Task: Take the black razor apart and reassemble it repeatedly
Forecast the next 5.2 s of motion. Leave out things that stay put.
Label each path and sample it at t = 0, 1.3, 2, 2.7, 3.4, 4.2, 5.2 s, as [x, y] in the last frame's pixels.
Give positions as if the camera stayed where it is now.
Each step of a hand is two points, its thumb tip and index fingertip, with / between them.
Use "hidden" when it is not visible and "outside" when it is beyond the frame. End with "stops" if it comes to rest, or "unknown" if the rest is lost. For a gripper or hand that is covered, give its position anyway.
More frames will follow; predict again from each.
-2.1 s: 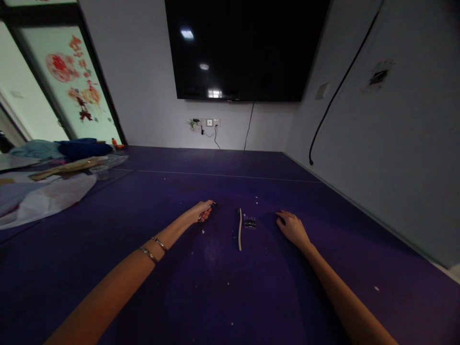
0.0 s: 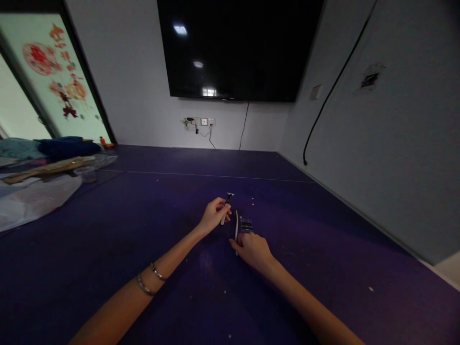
cream toothbrush: [236, 231] [264, 193] [259, 203] stops
left hand: [232, 205]/[229, 206] [237, 209]/[233, 209] [240, 213]/[237, 213] [241, 214]/[238, 212] [240, 213]/[236, 212] stops
right hand: [233, 239]/[240, 246] [283, 199]/[275, 195] [278, 205]/[270, 202] stops

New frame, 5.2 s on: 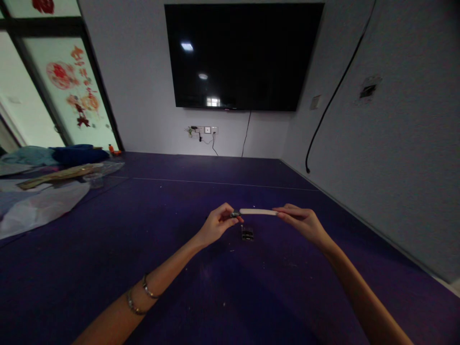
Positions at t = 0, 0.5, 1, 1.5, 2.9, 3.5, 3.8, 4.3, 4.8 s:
cream toothbrush: [262, 212] [262, 211] [258, 213] [256, 212] [261, 215] [266, 191] [269, 202] [251, 224] [254, 231]
left hand: [239, 219]/[235, 219] [240, 219]/[236, 219] [241, 220]/[237, 219] [241, 220]/[237, 218] [241, 220]/[237, 218] [234, 211]/[235, 213] [232, 207]/[237, 213] [233, 213]/[232, 215] [234, 215]/[233, 218]
right hand: [280, 215]/[272, 212] [279, 214]/[271, 210] [277, 216]/[270, 212] [275, 216]/[269, 212] [279, 218]/[272, 213] [275, 206]/[266, 204] [268, 212]/[264, 211] [255, 243]/[251, 234] [259, 255]/[253, 244]

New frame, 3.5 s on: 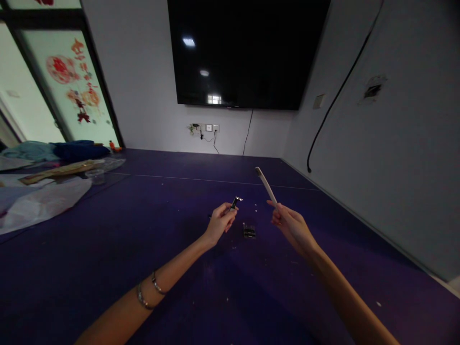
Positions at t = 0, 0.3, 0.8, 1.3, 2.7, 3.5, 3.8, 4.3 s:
cream toothbrush: [268, 190] [272, 200] [254, 222] [257, 228] [247, 235] [255, 234] [254, 232] [253, 236]
right hand: [278, 205]/[268, 203] [271, 210]/[267, 209] [257, 240]/[253, 232] [262, 252]/[255, 241] [256, 254]/[250, 244] [258, 254]/[254, 245] [257, 249]/[253, 241] [255, 255]/[251, 245]

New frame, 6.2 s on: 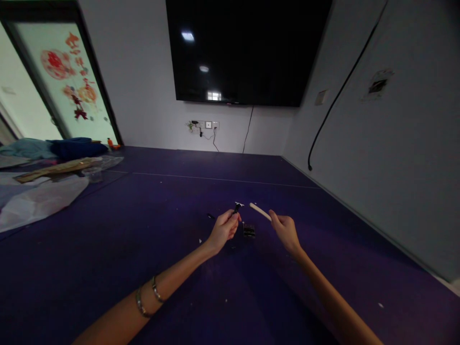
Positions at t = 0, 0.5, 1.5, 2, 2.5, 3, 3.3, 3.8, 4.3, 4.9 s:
cream toothbrush: [264, 214] [261, 214] [264, 215] [269, 211] [260, 226] [263, 224] [263, 223] [263, 209] [248, 209] [242, 239]
left hand: [240, 214]/[239, 221] [244, 219]/[243, 228] [242, 220]/[244, 230] [245, 221]/[247, 226] [244, 221]/[246, 225] [242, 218]/[243, 223] [243, 219]/[244, 223] [240, 214]/[242, 219] [239, 214]/[238, 220] [246, 219]/[243, 224]
right hand: [269, 211]/[277, 228] [267, 211]/[274, 228] [271, 211]/[277, 229] [282, 205]/[296, 225] [269, 215]/[289, 232] [272, 212]/[291, 229] [270, 212]/[290, 230] [272, 208]/[279, 226] [250, 221]/[248, 223] [243, 252]/[238, 268]

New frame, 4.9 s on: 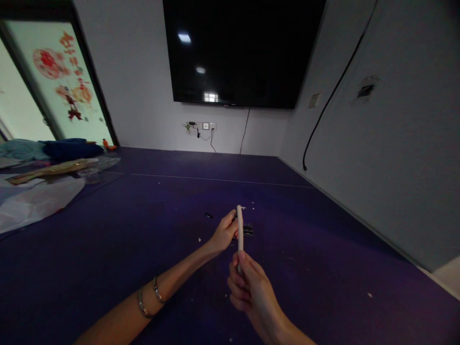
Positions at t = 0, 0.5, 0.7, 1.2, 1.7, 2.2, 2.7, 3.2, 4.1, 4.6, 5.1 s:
black razor handle: [235, 218] [236, 217] [237, 218] [236, 214] [236, 214] [232, 216] [231, 227] [232, 229] [235, 232] [233, 230] [234, 227]
cream toothbrush: [241, 236] [244, 240] [243, 236] [245, 241] [251, 228] [261, 204] [246, 209] [248, 214] [248, 214] [249, 214] [255, 208]
left hand: [244, 217]/[241, 222] [244, 218]/[241, 223] [245, 219]/[242, 224] [245, 216]/[241, 221] [244, 216]/[240, 221] [239, 212]/[239, 216] [237, 222]/[240, 223] [239, 224]/[239, 224] [242, 229]/[243, 228] [240, 225]/[239, 226] [241, 220]/[240, 224]
right hand: [241, 248]/[237, 263] [243, 253]/[237, 268] [242, 251]/[238, 266] [243, 251]/[240, 267] [247, 246]/[242, 257] [257, 219]/[251, 220] [251, 210]/[254, 221] [252, 214]/[257, 224] [252, 214]/[257, 222] [253, 215]/[257, 223] [258, 209]/[257, 214]

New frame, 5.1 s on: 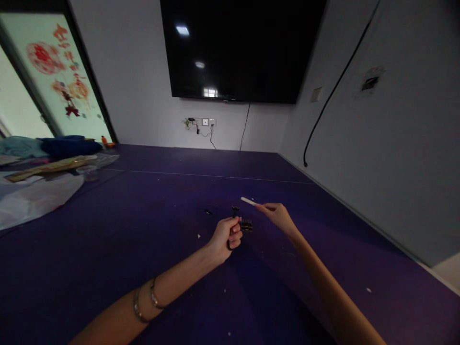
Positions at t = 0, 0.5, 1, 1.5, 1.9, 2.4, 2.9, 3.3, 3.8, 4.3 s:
black razor handle: [233, 223] [230, 203] [231, 205] [232, 206] [232, 208] [232, 210] [231, 209] [230, 208] [236, 217] [239, 219]
cream toothbrush: [254, 204] [263, 207] [239, 245] stops
black razor blade cartridge: hidden hidden hidden hidden hidden hidden [245, 216] [245, 209] [245, 207] [241, 205]
left hand: [240, 217]/[240, 221] [237, 203]/[237, 207] [238, 204]/[238, 208] [239, 206]/[238, 210] [238, 209]/[238, 211] [238, 210]/[238, 212] [237, 209]/[237, 212] [236, 209]/[236, 211] [240, 219]/[242, 218] [247, 225]/[239, 225]
right hand: [257, 206]/[256, 211] [260, 201]/[256, 209] [237, 234]/[240, 235] [244, 222]/[246, 229] [248, 224]/[244, 221] [249, 225]/[247, 225] [250, 217]/[244, 217] [253, 212]/[246, 209] [253, 207]/[246, 202] [249, 207]/[241, 199]

